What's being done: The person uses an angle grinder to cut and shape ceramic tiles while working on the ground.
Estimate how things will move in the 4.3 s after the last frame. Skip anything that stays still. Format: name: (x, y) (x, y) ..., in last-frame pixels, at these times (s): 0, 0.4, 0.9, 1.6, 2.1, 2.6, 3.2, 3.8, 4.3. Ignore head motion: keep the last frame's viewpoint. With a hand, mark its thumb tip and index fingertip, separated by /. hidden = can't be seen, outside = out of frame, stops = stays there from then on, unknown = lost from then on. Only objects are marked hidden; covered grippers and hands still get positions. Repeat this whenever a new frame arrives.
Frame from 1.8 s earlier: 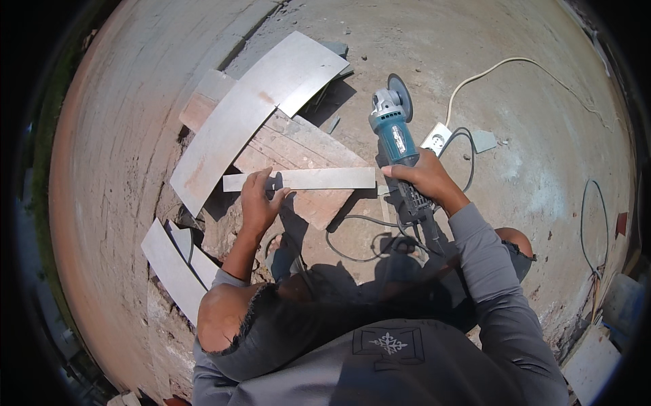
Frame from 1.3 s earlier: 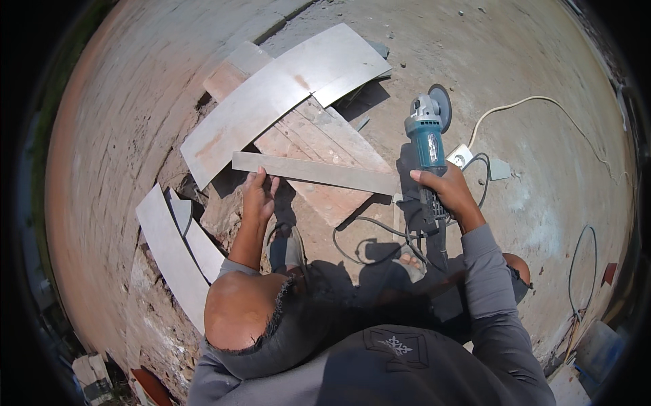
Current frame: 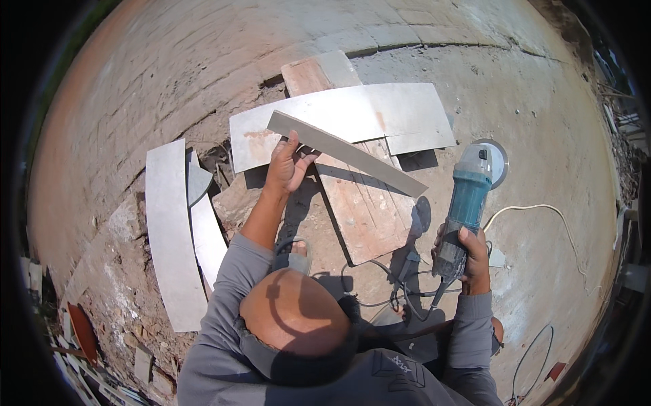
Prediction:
teal angle grinder: (465, 208) (478, 211) (487, 221) (488, 233) (402, 226) (364, 226) (355, 229) (395, 219) (416, 211)
narrow ceramic tile strip: (348, 153) (336, 159) (345, 160) (395, 171) (380, 175) (389, 171) (386, 171) (372, 175) (377, 174)
left hand: (292, 132)/(304, 130) (365, 115)/(353, 119) (305, 215)/(292, 178) (339, 188)/(336, 180) (339, 193)/(330, 187) (334, 192)/(331, 185) (332, 191)/(330, 184) (339, 193)/(329, 186) (324, 196)/(313, 191)
right hand: (463, 230)/(446, 228) (474, 233)/(458, 227) (485, 237)/(466, 231) (494, 254)/(466, 238) (425, 257)/(380, 243) (383, 251)/(347, 247) (373, 251)/(340, 248) (413, 236)/(376, 230) (434, 225)/(398, 219)

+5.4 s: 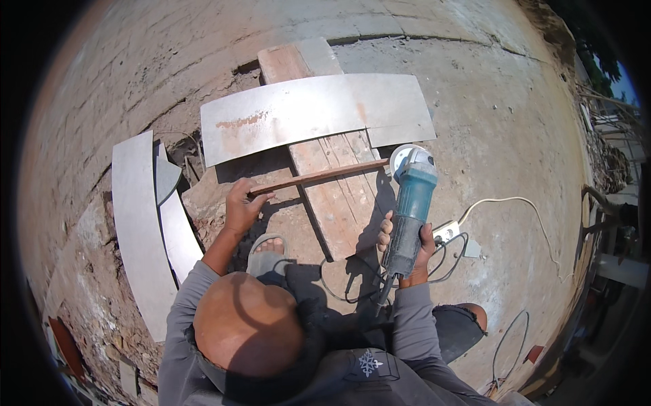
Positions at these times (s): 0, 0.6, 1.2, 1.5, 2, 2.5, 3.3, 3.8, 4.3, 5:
teal angle grinder: (412, 206) (357, 222) (354, 224) (367, 219) (382, 212) (394, 208) (345, 223) (383, 212) (367, 216) (337, 224)
narrow ceramic tile strip: (331, 174) (347, 170) (350, 170) (335, 172) (307, 178) (295, 181) (297, 181) (300, 181) (329, 172) (358, 166)
left hand: (268, 196)/(258, 191) (297, 185)/(285, 178) (294, 187)/(280, 180) (276, 192)/(264, 187) (244, 203)/(234, 199) (228, 211)/(218, 208) (234, 212)/(223, 210) (239, 209)/(228, 207) (266, 195)/(255, 190) (297, 186)/(287, 179)
right hand: (433, 225)/(390, 214) (378, 245)/(338, 241) (374, 246)/(335, 242) (386, 240)/(345, 234) (400, 230)/(360, 225) (417, 223)/(373, 217) (366, 246)/(331, 243) (405, 229)/(361, 223) (388, 236)/(346, 232) (360, 245)/(321, 243)

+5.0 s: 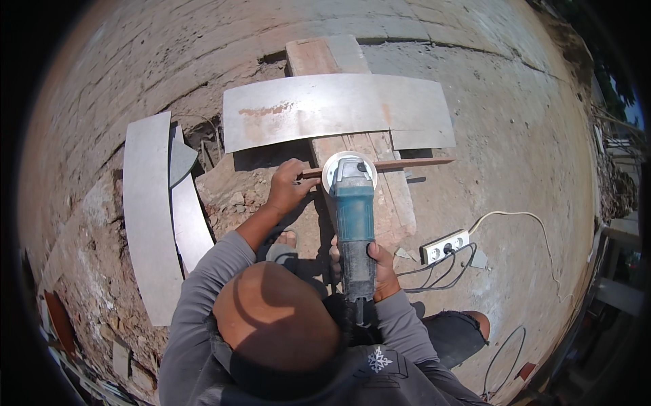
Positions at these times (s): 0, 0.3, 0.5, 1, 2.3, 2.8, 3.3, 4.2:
teal angle grinder: (355, 222) (350, 224) (368, 221) (430, 213) (488, 236) (535, 277) (551, 302) (526, 276)
narrow ceramic tile strip: (378, 166) (378, 166) (386, 163) (329, 154) (594, 144) (572, 209) (556, 223) (526, 221)
left hand: (316, 181)/(306, 172) (318, 180)/(310, 175) (319, 183)/(305, 178) (258, 161)/(251, 152) (525, 121)/(530, 98) (538, 184)/(543, 177) (525, 201)/(530, 194) (500, 206)/(503, 200)
right hand: (377, 245)/(336, 240) (371, 246)/(333, 241) (388, 242)/(348, 235) (446, 235)/(409, 221) (495, 269)/(461, 235) (528, 311)/(519, 267) (536, 341)/(535, 291) (524, 307)/(507, 269)

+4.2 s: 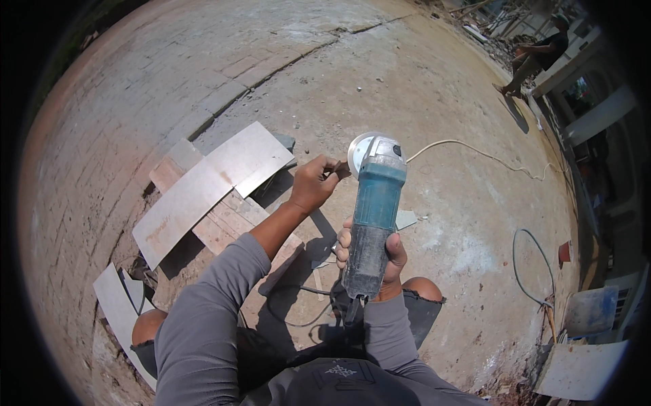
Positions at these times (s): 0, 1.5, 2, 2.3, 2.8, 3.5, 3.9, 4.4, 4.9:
teal angle grinder: (374, 210) (383, 209) (369, 209) (376, 209) (391, 205) (357, 198) (365, 194) (358, 196) (343, 209)
narrow ceramic tile strip: (343, 168) (341, 168) (334, 172) (336, 171) (286, 166) (255, 192) (257, 190) (257, 190) (250, 191)
left hand: (337, 173)/(334, 167) (334, 175)/(330, 168) (336, 174)/(332, 168) (335, 176)/(329, 170) (277, 147)/(266, 150) (235, 170)/(211, 171) (343, 262)/(332, 231) (337, 254)/(328, 234) (261, 206)/(263, 183)
right hand: (400, 237)/(349, 220) (411, 231)/(359, 217) (397, 232)/(345, 221) (405, 229)/(353, 218) (417, 221)/(369, 209) (366, 204)/(338, 205) (368, 198)/(348, 202) (357, 200)/(341, 206) (336, 208)/(332, 214)

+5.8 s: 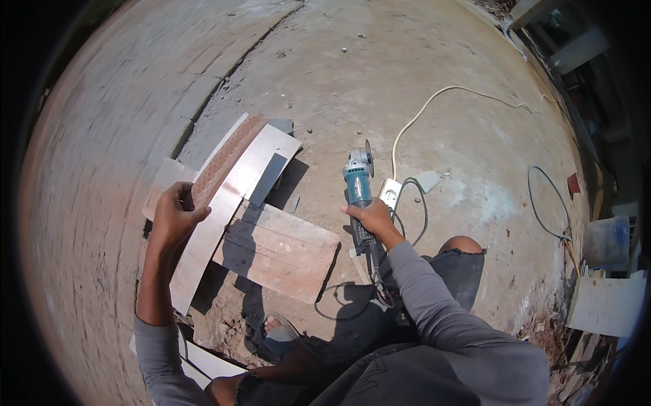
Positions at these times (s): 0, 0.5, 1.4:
teal angle grinder: (360, 197) (343, 176) (338, 188)
narrow ceramic tile strip: (217, 171) (132, 237) (152, 209)
left hand: (205, 212)/(192, 193) (141, 266)/(133, 250) (168, 235)/(159, 220)
right hand: (345, 211)/(359, 211) (333, 198)/(357, 188) (337, 208)/(359, 195)

